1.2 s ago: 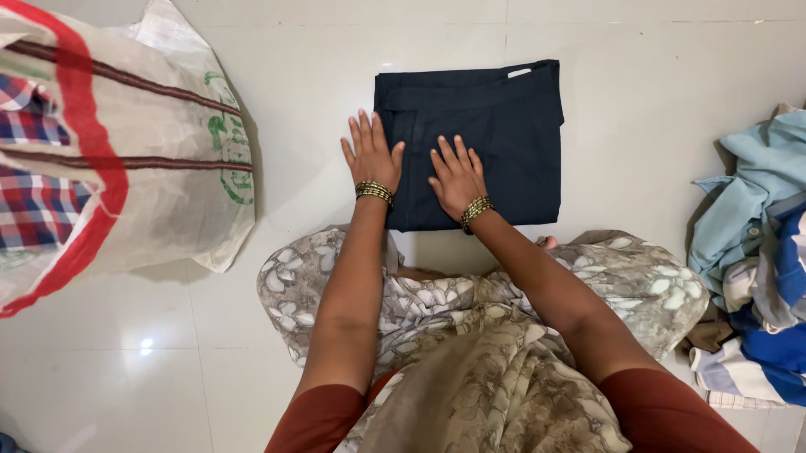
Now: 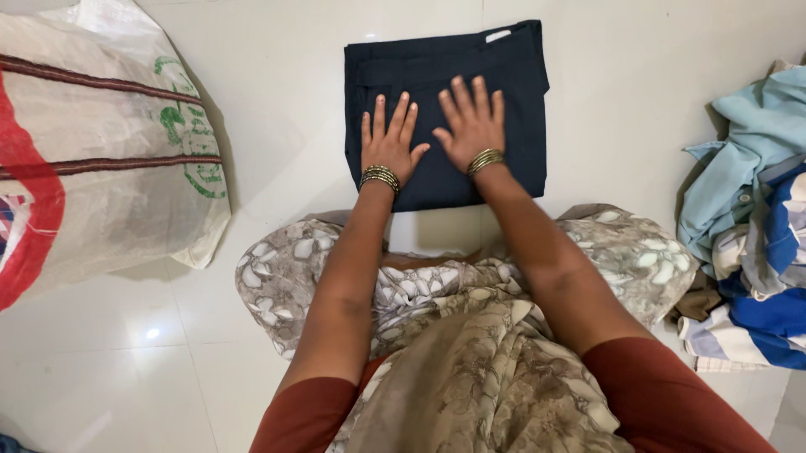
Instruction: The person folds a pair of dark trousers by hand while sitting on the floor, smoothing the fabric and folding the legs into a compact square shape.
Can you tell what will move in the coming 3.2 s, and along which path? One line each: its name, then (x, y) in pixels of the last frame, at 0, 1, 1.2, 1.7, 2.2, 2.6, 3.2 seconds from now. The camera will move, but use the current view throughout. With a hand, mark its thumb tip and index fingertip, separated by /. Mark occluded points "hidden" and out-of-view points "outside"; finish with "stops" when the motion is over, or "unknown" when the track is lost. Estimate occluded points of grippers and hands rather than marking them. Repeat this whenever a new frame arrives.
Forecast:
folded dark navy trousers: (446, 117) (463, 115) (463, 107) (470, 112) (468, 116) (468, 116) (464, 133)
left hand: (428, 145)/(413, 100) (450, 122)/(461, 105) (474, 109)/(480, 97) (477, 95)/(477, 79) (461, 126)/(446, 83) (444, 164)/(430, 122) (407, 148)/(351, 125)
right hand: (437, 132)/(446, 93) (476, 128)/(481, 120) (471, 124)/(480, 120) (492, 115)/(491, 100) (491, 116)/(518, 80) (481, 153)/(502, 116) (522, 120)/(546, 110)

